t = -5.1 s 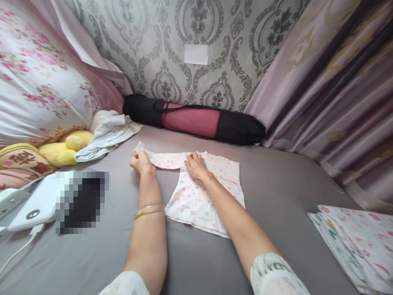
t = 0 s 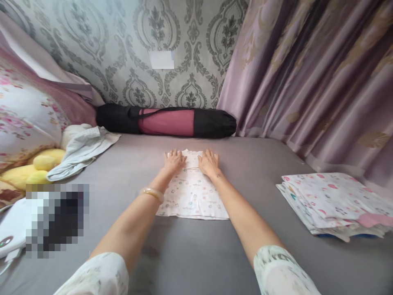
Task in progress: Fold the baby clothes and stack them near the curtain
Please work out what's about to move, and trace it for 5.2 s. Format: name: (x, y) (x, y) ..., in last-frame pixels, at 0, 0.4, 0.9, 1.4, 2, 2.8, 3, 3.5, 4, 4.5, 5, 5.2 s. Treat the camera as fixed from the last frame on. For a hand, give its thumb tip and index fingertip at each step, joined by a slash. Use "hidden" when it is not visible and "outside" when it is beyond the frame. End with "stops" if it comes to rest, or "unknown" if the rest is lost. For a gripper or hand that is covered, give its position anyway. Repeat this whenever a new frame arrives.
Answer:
white patterned baby shirt: (192, 185) (193, 186) (192, 186) (192, 186) (192, 184) (192, 186) (192, 186) (192, 183) (192, 184) (194, 208) (193, 190) (194, 185)
left hand: (187, 158)/(183, 154) (192, 161)/(191, 153) (189, 161)/(187, 154) (186, 163)/(184, 156) (175, 192)/(177, 177) (174, 217)/(178, 212) (175, 210)/(176, 211) (175, 208)/(176, 207) (149, 209)/(169, 202) (143, 238)/(164, 231) (163, 190)/(162, 191) (168, 177)/(165, 179)
right hand: (199, 157)/(202, 153) (195, 161)/(195, 154) (199, 159)/(200, 151) (203, 161)/(203, 153) (206, 194)/(204, 181) (220, 220)/(214, 213) (219, 222)/(214, 214) (226, 211)/(218, 211) (233, 209)/(214, 206) (248, 241)/(224, 238) (228, 192)/(222, 192) (223, 179)/(221, 179)

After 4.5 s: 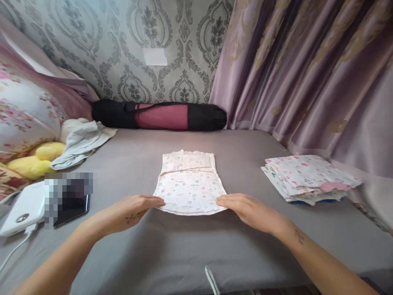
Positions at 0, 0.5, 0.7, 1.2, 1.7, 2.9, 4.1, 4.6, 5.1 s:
white patterned baby shirt: (189, 183) (188, 171) (189, 168) (190, 164) stops
left hand: (148, 207)/(165, 202) (162, 170)/(161, 173) (166, 162)/(163, 164) (165, 152)/(164, 156) (166, 152)/(167, 153) (188, 160)/(187, 154) (180, 158)/(173, 152) (177, 159)/(170, 154) (186, 161)/(180, 154)
right hand: (234, 205)/(215, 204) (218, 171)/(214, 172) (214, 162)/(213, 163) (214, 152)/(213, 155) (213, 152)/(214, 154) (190, 163)/(187, 154) (200, 158)/(205, 150) (204, 159)/(210, 153) (195, 160)/(197, 152)

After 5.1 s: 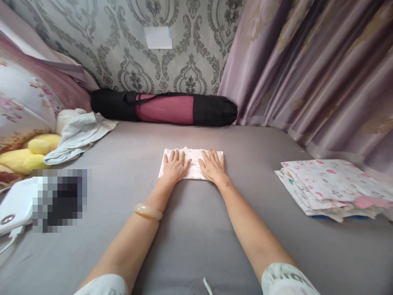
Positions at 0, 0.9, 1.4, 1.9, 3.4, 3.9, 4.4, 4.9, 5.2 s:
left hand: (190, 160)/(184, 152) (178, 151)/(177, 148) (168, 146)/(172, 146) (163, 146)/(168, 146) (153, 148)/(157, 146) (153, 147)/(156, 146) (170, 145)/(172, 143) (186, 158)/(190, 148) (191, 162)/(191, 153)
right hand: (200, 160)/(203, 151) (201, 158)/(205, 150) (194, 159)/(197, 151) (182, 160)/(187, 152) (165, 158)/(170, 150) (158, 160)/(163, 151) (180, 160)/(181, 151) (193, 158)/(192, 148) (193, 162)/(191, 152)

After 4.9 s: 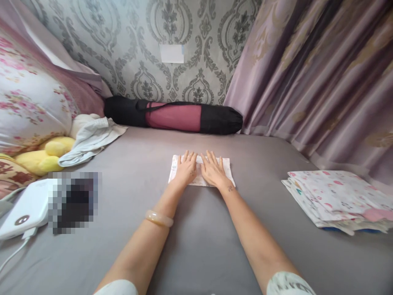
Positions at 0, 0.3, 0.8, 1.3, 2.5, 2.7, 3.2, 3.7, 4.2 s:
white patterned baby shirt: (201, 171) (201, 171) (200, 171) (201, 171) (200, 171) (200, 171) (201, 171) (200, 170) (206, 159)
left hand: (194, 165)/(198, 155) (198, 169)/(199, 160) (199, 168)/(198, 160) (196, 166)/(193, 159) (207, 172)/(200, 161) (208, 175)/(201, 163) (186, 158)/(186, 157) (186, 160)/(185, 159) (188, 146)/(185, 145)
right hand: (201, 165)/(200, 155) (201, 169)/(199, 159) (204, 167)/(203, 158) (208, 166)/(209, 157) (216, 165)/(220, 158) (216, 165)/(219, 158) (220, 161)/(217, 161) (221, 162)/(218, 161) (231, 153)/(229, 152)

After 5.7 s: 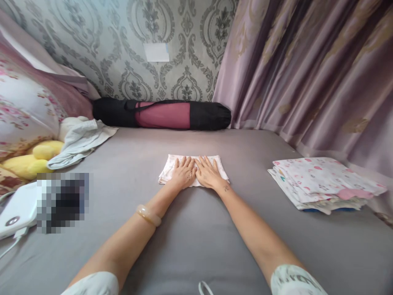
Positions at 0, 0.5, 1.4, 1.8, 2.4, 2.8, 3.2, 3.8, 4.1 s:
left hand: (195, 169)/(194, 160) (195, 166)/(193, 159) (194, 167)/(191, 159) (188, 164)/(183, 157) (180, 163)/(176, 156) (179, 160)/(177, 155) (176, 161)/(178, 157) (162, 152)/(167, 151) (162, 152)/(167, 151)
right hand: (198, 170)/(196, 160) (199, 167)/(196, 159) (197, 168)/(196, 159) (203, 165)/(205, 157) (210, 163)/(215, 157) (206, 163)/(210, 156) (192, 166)/(196, 159) (181, 167)/(185, 158) (173, 164)/(177, 157)

